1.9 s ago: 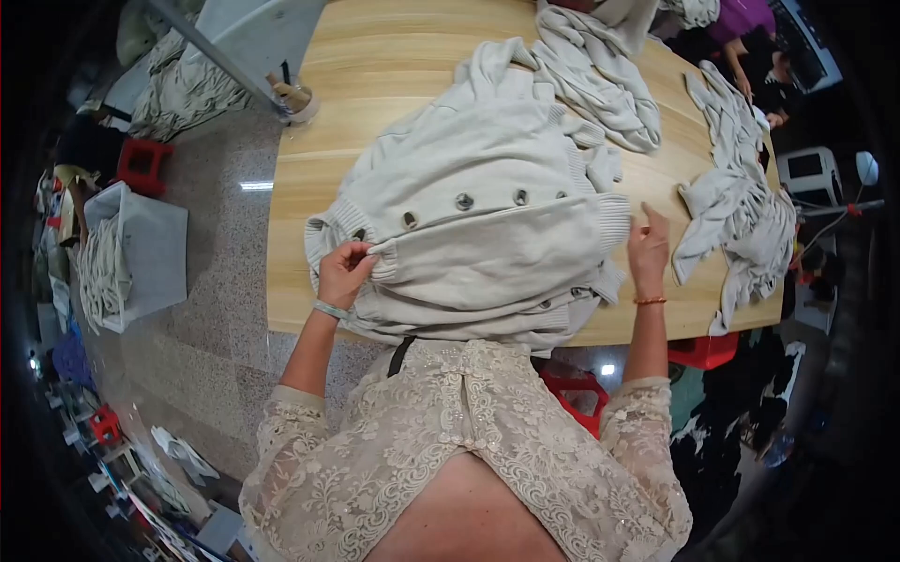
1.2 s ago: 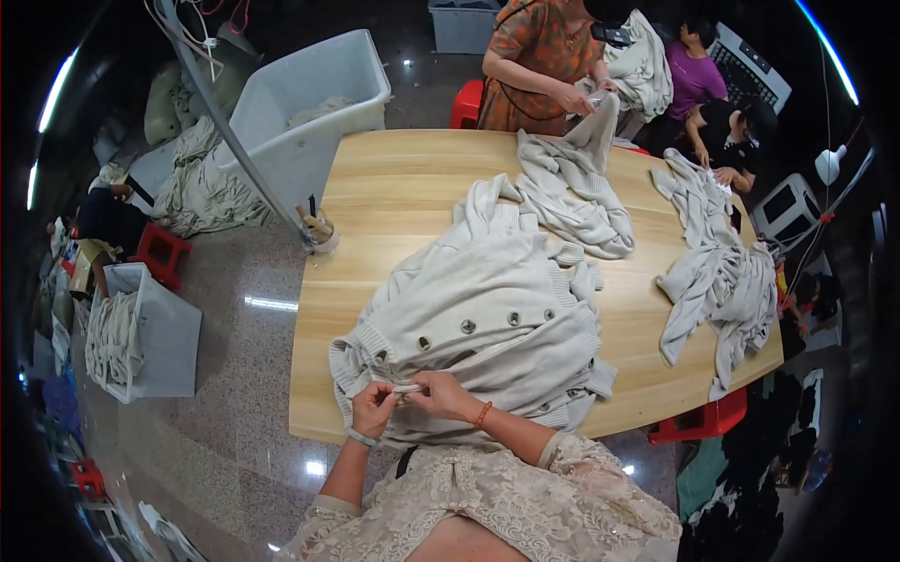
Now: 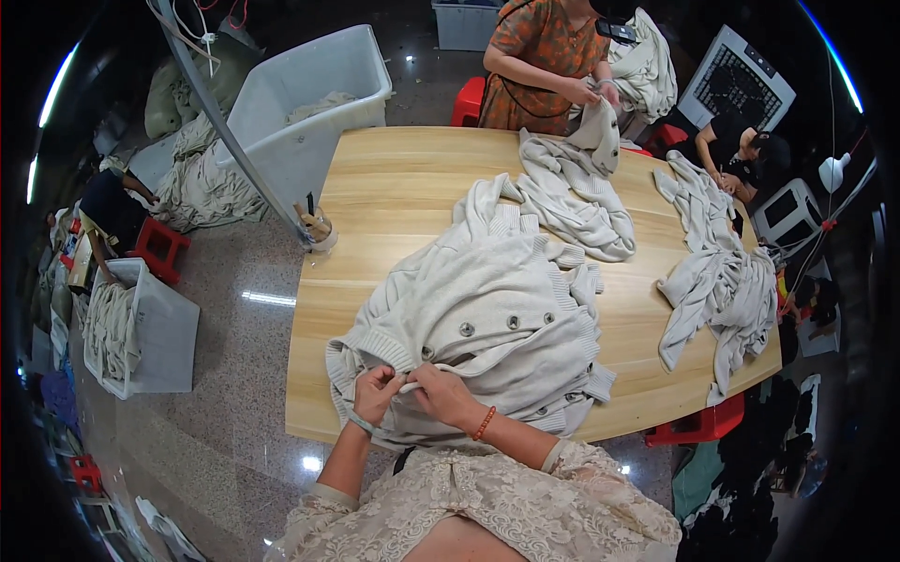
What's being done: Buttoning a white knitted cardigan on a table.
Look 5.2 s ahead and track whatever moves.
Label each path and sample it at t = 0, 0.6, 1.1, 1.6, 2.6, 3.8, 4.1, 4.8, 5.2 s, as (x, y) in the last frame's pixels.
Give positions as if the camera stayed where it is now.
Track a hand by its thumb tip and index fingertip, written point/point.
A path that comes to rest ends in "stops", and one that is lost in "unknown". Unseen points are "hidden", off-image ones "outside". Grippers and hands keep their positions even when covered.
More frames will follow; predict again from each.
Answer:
left hand: (401, 376)/(400, 378) (403, 390)/(398, 368) (398, 383)/(403, 372) (397, 378)/(400, 372) (434, 368)/(431, 366) (434, 376)/(437, 372) (433, 375)/(436, 372) (473, 352)/(473, 342) (484, 355)/(484, 353)
right hand: (418, 392)/(412, 379) (414, 386)/(414, 365) (424, 388)/(413, 369) (428, 385)/(415, 377) (445, 386)/(444, 374) (465, 382)/(453, 372) (460, 386)/(455, 381) (489, 374)/(487, 364) (487, 377)/(490, 349)

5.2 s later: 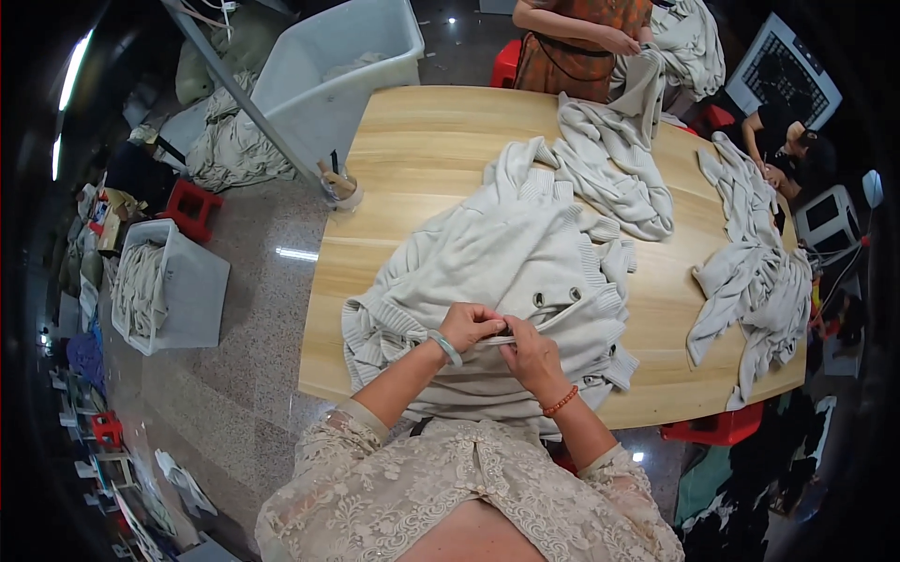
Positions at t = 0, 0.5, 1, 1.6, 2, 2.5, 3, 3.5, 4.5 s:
white knitted cardigan with dark buttons: (492, 298) (502, 300) (501, 304) (504, 303) (530, 293) (538, 288) (542, 285) (530, 294) (523, 292)
left hand: (502, 323)/(503, 321) (487, 333)/(494, 326) (484, 330)/(489, 330) (473, 325)/(471, 316) (518, 314)/(518, 310) (511, 298)/(510, 297) (499, 311)/(511, 305) (493, 310)/(496, 310) (550, 310)/(555, 295)
right hand: (503, 347)/(509, 317) (514, 339)/(505, 323) (517, 343)/(507, 338) (538, 345)/(541, 338) (525, 342)/(526, 330) (522, 325)/(533, 310) (516, 321)/(525, 311) (514, 328)/(514, 325) (558, 335)/(560, 327)

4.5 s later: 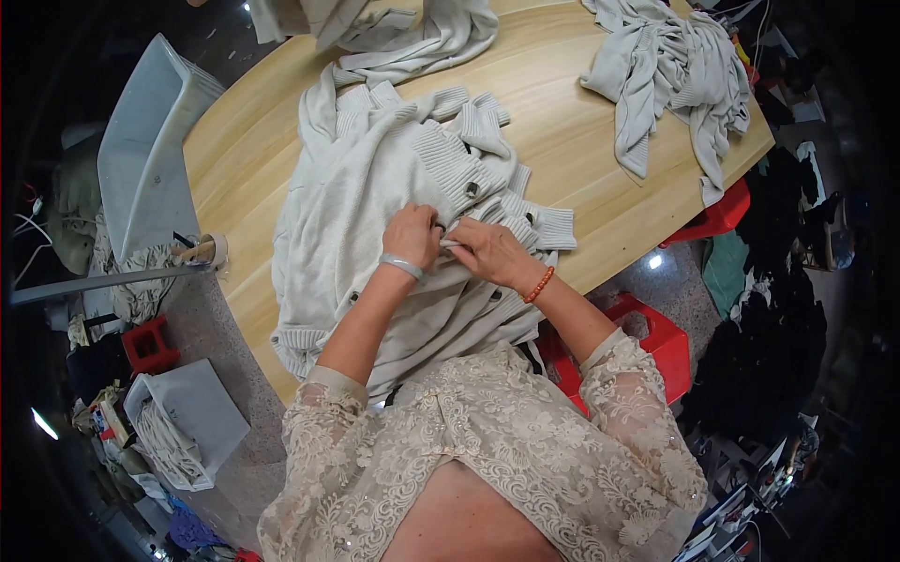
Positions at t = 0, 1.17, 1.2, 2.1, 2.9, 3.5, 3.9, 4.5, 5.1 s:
white knitted cardigan with dark buttons: (394, 232) (393, 224) (394, 224) (402, 232) (392, 227) (385, 214) (397, 212) (400, 225) (390, 240)
left hand: (436, 227)/(432, 209) (424, 240)/(429, 232) (424, 240)/(429, 233) (428, 250)/(424, 239) (465, 237)/(462, 211) (463, 214)/(458, 219) (462, 220)/(463, 219) (459, 234)/(464, 227) (440, 280)/(417, 239)
right hand: (457, 249)/(453, 239) (457, 247)/(444, 231) (458, 246)/(445, 232) (489, 243)/(490, 230) (489, 235)/(488, 224) (479, 230)/(474, 204) (477, 234)/(474, 208) (494, 233)/(480, 225) (525, 213)/(528, 229)

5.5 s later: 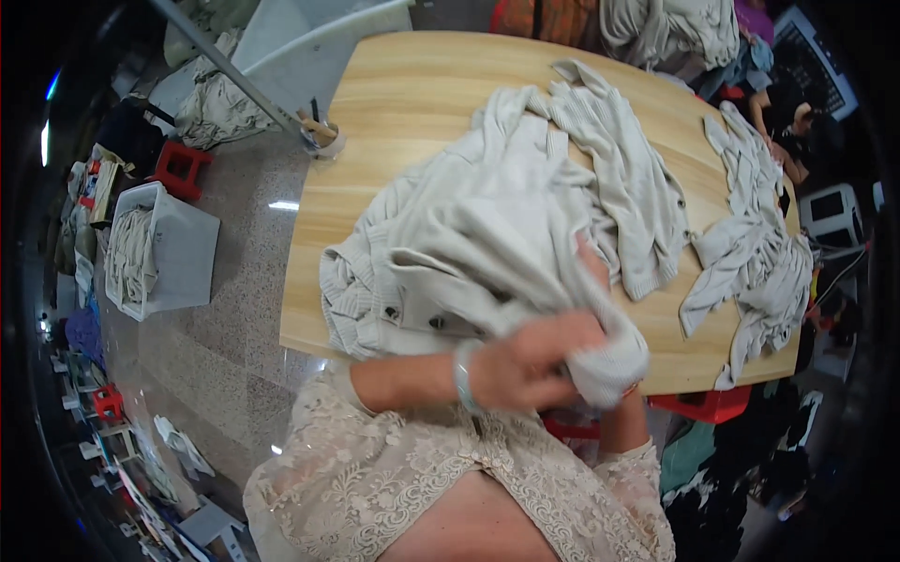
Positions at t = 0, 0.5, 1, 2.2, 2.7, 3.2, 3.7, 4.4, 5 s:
white knitted cardigan with dark buttons: (513, 264) (597, 281) (411, 28) hidden hidden hidden hidden hidden hidden
white knitted cardigan with dark buttons: (415, 292) (415, 292) (415, 292) (520, 247) (485, 272) (481, 270) (472, 258) (471, 247) (482, 247)
left hand: (567, 378)/(592, 339) (567, 358)/(584, 318) outside (330, 200)/(353, 179) (374, 340)/(371, 315) (364, 321)/(363, 314) (386, 289)/(384, 283) (396, 298)/(397, 305) (383, 246)/(384, 251)
right hand: (562, 320)/(584, 256) (624, 284)/(624, 250) (587, 267)/(592, 241) (654, 215)/(642, 190) (582, 299)/(595, 288) (626, 303)/(625, 296) (430, 296)/(417, 265) (405, 306)/(413, 295) (410, 308)/(407, 298)

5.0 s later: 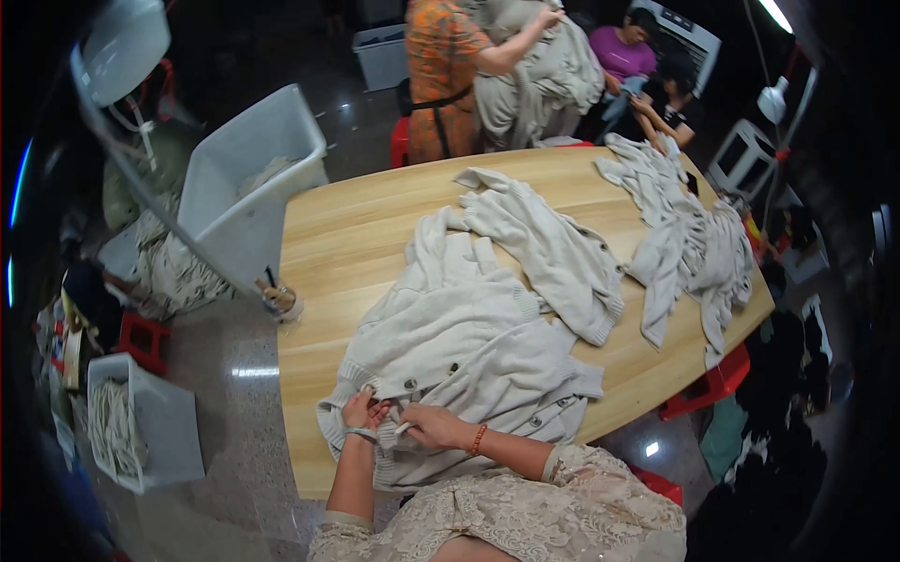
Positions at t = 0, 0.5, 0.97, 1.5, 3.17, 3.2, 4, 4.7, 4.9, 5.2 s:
white knitted cardigan with dark buttons: (453, 358) (465, 359) (465, 362) (461, 369) (457, 361) (456, 362) (472, 365) (453, 371) stops
left hand: (367, 386)/(368, 391) (384, 409)/(383, 412) (391, 429)/(385, 406) (386, 420)/(387, 416) (412, 391)/(407, 378) (408, 391)/(404, 381) (415, 401)/(417, 394) (412, 407)/(419, 399) (415, 405)/(423, 401) (408, 406)/(399, 405)
right hand: (410, 431)/(405, 423) (402, 420)/(393, 402) (404, 420)/(399, 403) (413, 420)/(400, 410) (425, 396)/(420, 381) (424, 398)/(419, 382) (429, 404)/(423, 387) (441, 403)/(426, 396) (442, 405)/(431, 401) (457, 398)/(458, 393)

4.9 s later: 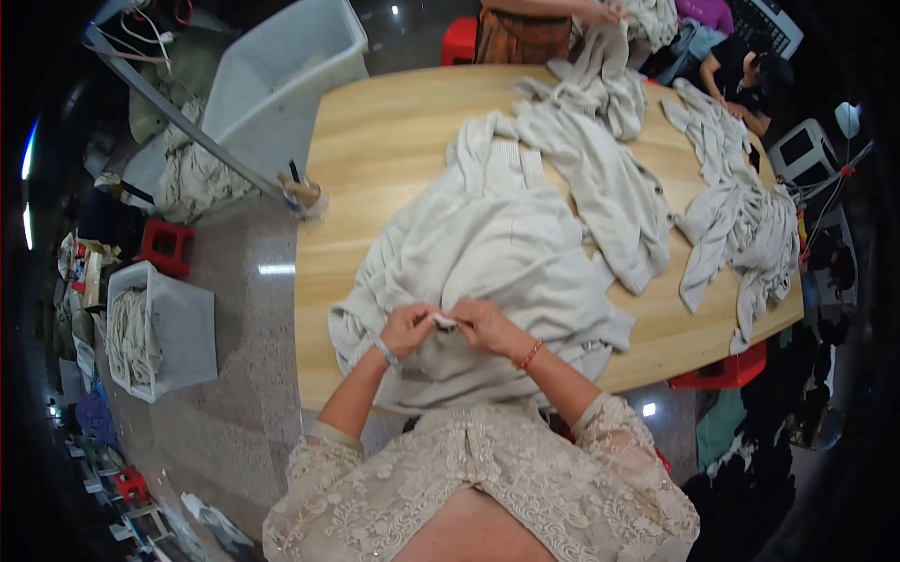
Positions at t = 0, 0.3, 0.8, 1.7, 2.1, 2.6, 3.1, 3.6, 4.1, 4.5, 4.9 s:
white knitted cardigan with dark buttons: (475, 288) (473, 288) (480, 282) (500, 276) (499, 278) (495, 273) (487, 284) (495, 279) (481, 279) (472, 274) (465, 277)
left hand: (432, 319)/(440, 316) (423, 320)/(414, 317) (465, 326)/(473, 315) (470, 311)/(478, 302) (458, 306)/(468, 300) (461, 307)/(467, 305) (468, 317)/(467, 313) (507, 321)/(514, 311) (520, 291)/(516, 281) (525, 293)/(522, 292) (519, 306)/(526, 298)
right hand: (461, 324)/(449, 318) (478, 319)/(480, 313) (488, 326)/(483, 315) (481, 319)/(483, 295) (486, 314)/(478, 304) (491, 314)/(479, 308) (492, 320)/(500, 315) (530, 321)/(530, 312) (530, 319)/(530, 308) (529, 313)/(535, 290) (537, 314)/(533, 299)

